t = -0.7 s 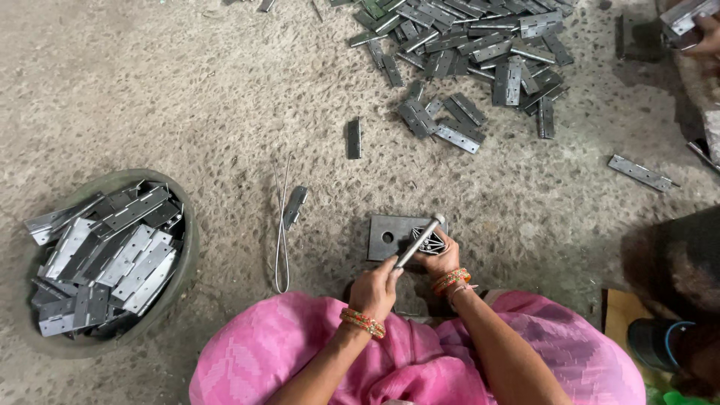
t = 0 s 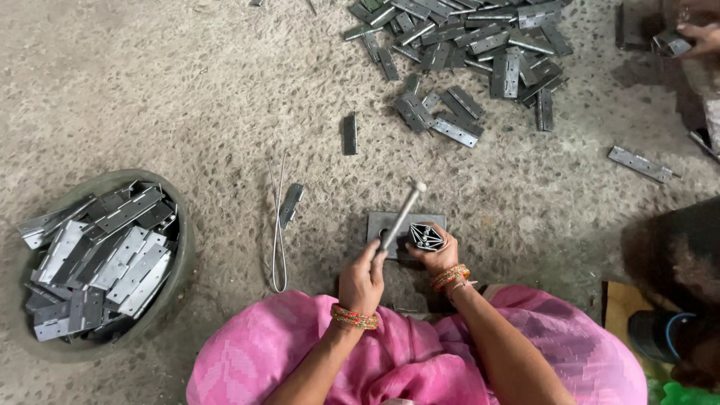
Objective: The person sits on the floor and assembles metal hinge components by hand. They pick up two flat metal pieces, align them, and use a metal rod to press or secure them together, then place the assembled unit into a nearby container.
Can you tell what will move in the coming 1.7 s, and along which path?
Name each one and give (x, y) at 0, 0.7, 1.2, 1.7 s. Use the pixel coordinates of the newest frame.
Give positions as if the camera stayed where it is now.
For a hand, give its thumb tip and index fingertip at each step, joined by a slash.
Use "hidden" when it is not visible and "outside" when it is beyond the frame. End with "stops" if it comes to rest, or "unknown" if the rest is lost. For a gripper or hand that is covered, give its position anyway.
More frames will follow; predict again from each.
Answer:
long metal bolt rod: (402, 217) (350, 217) (348, 225) (348, 225)
left hand: (383, 253)/(380, 242) (350, 240)/(352, 248) (385, 255)/(374, 226) (409, 258)/(406, 235)

